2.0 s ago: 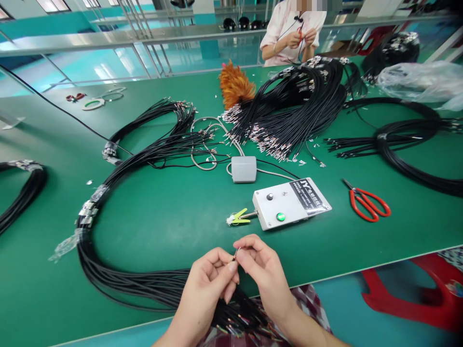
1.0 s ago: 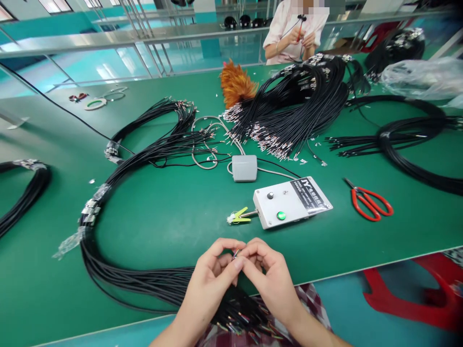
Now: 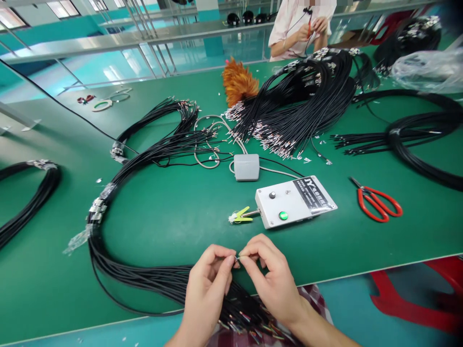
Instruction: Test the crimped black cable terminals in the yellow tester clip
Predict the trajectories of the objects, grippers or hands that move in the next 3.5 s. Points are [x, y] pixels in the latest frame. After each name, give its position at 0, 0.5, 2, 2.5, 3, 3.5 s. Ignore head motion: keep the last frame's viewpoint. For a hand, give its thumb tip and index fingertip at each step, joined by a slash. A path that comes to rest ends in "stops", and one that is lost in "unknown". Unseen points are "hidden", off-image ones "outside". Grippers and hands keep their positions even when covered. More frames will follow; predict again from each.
black cable with stripped end: [237, 258] [237, 255] [226, 232] [227, 222] stops
left hand: [237, 256]/[236, 257] [239, 251]/[236, 253] [223, 230]/[222, 240] [224, 217]/[222, 225] stops
right hand: [244, 255]/[241, 263] [242, 255]/[242, 265] [245, 224]/[243, 218] [247, 214]/[248, 219] [246, 217]/[245, 218] [296, 232]/[287, 230]

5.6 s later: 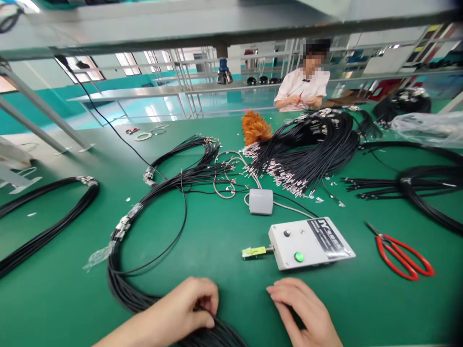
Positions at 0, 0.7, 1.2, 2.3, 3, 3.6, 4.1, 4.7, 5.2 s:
black cable with stripped end: [216, 319] [252, 312] [255, 286] [255, 290] [254, 294] [257, 296] [255, 294] [266, 317] [259, 302]
left hand: [206, 326]/[211, 324] [233, 320]/[232, 328] [261, 286]/[251, 298] [264, 287]/[256, 303] [262, 288]/[256, 306] [265, 293]/[257, 309] [263, 292]/[257, 308] [266, 312]/[268, 340] [267, 297]/[260, 311]
right hand: [283, 299]/[272, 300] [281, 319]/[269, 305] outside [264, 278]/[260, 282] [257, 294]/[257, 299] [266, 289]/[265, 292] [262, 291]/[261, 298] [274, 315]/[277, 324] [263, 302]/[265, 313]

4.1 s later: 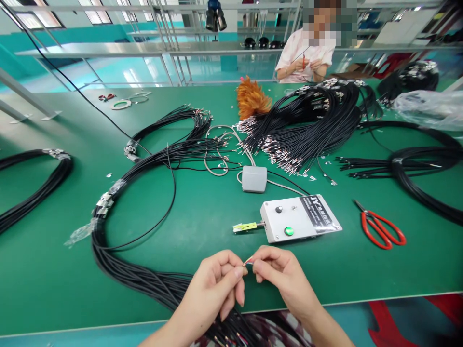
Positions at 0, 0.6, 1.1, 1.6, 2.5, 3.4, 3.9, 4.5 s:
black cable with stripped end: [244, 265] [252, 284] [244, 271] [247, 266] [235, 260] [231, 230] [232, 229] [221, 230]
left hand: [252, 264]/[245, 277] [254, 280]/[255, 302] [255, 268]/[248, 280] [252, 261]/[247, 269] [234, 258]/[232, 270] [237, 224]/[228, 231] [238, 224]/[229, 231] [228, 225]/[218, 233]
right hand: [251, 263]/[249, 268] [262, 283]/[264, 290] [252, 272]/[253, 281] [245, 273]/[250, 283] [245, 257]/[247, 260] [252, 225]/[254, 230] [263, 226]/[258, 216] [296, 250]/[291, 254]

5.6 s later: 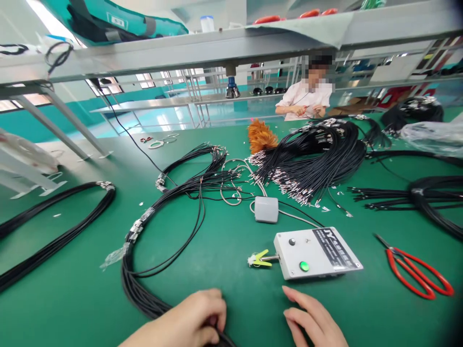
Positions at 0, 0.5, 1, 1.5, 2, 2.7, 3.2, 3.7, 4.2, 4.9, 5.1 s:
black cable with stripped end: [223, 335] outside [264, 307] [267, 302] [268, 302] [264, 295] [266, 304] [266, 316] [257, 322] [262, 328] [262, 328]
left hand: outside/[221, 346] outside [277, 314]/[263, 320] [282, 306]/[261, 315] [280, 304]/[264, 317] [272, 293]/[271, 294] [273, 289]/[263, 301] [278, 298]/[270, 312] [271, 304]/[266, 320] [276, 308]/[271, 325] [277, 310]/[271, 324]
right hand: [292, 318]/[286, 314] [284, 341]/[278, 335] outside [273, 290]/[270, 298] [280, 290]/[274, 300] [271, 293]/[270, 307] [273, 299]/[273, 316] [271, 320]/[266, 332] [268, 324]/[261, 338] [269, 334]/outside [269, 332]/outside

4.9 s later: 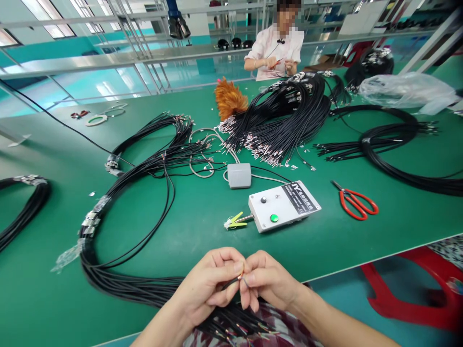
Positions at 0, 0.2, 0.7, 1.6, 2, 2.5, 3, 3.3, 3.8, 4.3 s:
black cable with stripped end: [236, 280] [236, 279] [243, 260] [249, 262] [237, 315] [196, 240] [190, 221] [190, 218] [190, 215] [191, 214]
left hand: [247, 261]/[244, 275] [247, 262]/[244, 274] [250, 258]/[249, 259] [251, 255]/[250, 263] [235, 322]/[244, 309] [234, 253]/[227, 261] [215, 245]/[219, 253] [216, 231]/[217, 236] [222, 224]/[222, 228] [222, 223]/[222, 227]
right hand: [243, 282]/[239, 294] [243, 280]/[237, 298] [240, 268]/[242, 280] [257, 267]/[260, 274] [247, 313]/[251, 319] [239, 261]/[236, 262] [233, 239]/[237, 242] [240, 223]/[237, 220] [243, 220]/[242, 225] [257, 219]/[253, 212]

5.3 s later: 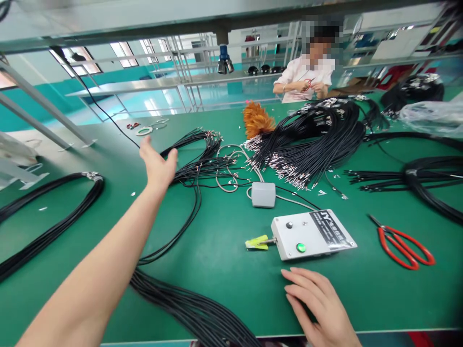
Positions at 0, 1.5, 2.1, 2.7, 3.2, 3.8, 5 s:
black cable with stripped end: hidden [266, 292] [271, 285] [265, 278] [266, 277] [268, 281] [236, 286]
left hand: [185, 147]/[181, 145] [279, 296]/[261, 304] [265, 287]/[270, 301] [268, 280]/[266, 293] [274, 279]/[260, 288] [270, 277]/[265, 287] [250, 238]/[241, 245]
right hand: [296, 292]/[285, 290] [282, 291]/[273, 276] [295, 286]/[289, 275] [286, 286]/[281, 278] [272, 272]/[270, 279] [274, 280]/[273, 292] [263, 240]/[264, 244]

